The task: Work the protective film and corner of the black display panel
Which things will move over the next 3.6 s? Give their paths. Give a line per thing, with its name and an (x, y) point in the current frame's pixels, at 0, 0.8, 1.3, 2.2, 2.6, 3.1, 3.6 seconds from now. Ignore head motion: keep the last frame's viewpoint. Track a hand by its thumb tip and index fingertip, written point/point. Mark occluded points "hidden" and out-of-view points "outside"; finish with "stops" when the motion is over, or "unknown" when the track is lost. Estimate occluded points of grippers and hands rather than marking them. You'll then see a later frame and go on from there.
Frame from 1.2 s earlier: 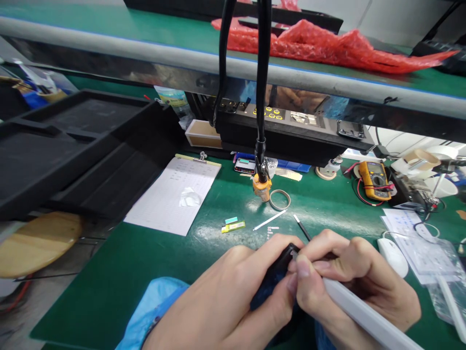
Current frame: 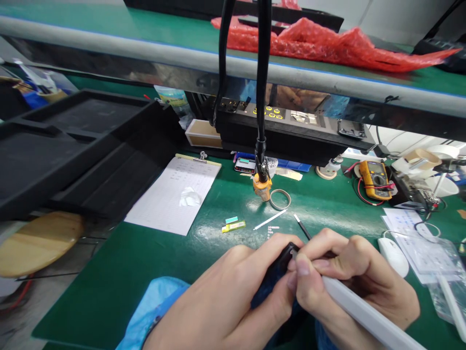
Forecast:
black display panel: (293, 301) (293, 302) (296, 300) (291, 291) (291, 286) stops
white-handled craft knife: (358, 307) (359, 307) (364, 307) (357, 278) (346, 266) (342, 263) (340, 262)
left hand: (299, 274)/(305, 280) (303, 276)/(306, 281) (298, 273)/(313, 280) (280, 239)/(297, 255) (293, 253)/(301, 247) (297, 255)/(312, 249) (294, 257)/(317, 248)
right hand: (296, 256)/(326, 294) (295, 256)/(326, 294) (296, 253)/(327, 289) (313, 217)/(327, 241) (303, 214)/(317, 231) (298, 213)/(312, 228) (297, 209)/(308, 228)

